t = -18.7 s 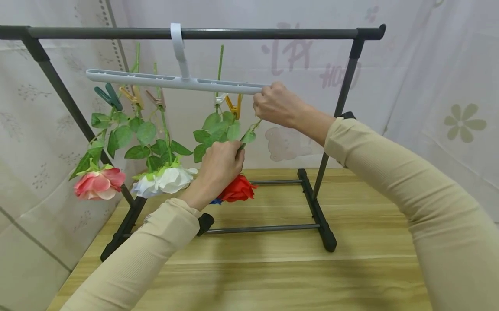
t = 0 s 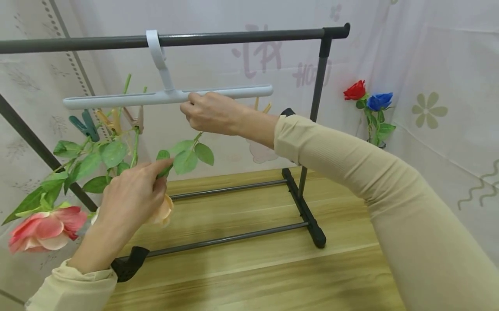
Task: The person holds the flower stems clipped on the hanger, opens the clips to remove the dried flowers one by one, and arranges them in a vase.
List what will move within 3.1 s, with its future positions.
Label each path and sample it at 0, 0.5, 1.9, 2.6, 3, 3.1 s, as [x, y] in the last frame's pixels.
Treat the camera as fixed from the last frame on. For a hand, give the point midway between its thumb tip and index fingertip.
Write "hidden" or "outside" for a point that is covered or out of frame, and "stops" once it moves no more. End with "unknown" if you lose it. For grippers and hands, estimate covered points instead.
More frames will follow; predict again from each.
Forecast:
peach rose: [163, 208] [160, 216] [184, 234] [250, 238] [334, 157] [376, 127]
pale grey clip hanger: [171, 97] [168, 97] [185, 91] stops
left hand: [159, 169] [159, 174] [196, 192] [192, 184] [158, 163] [162, 165]
right hand: [186, 107] [190, 107] [237, 164] [300, 208] [350, 178] [366, 160]

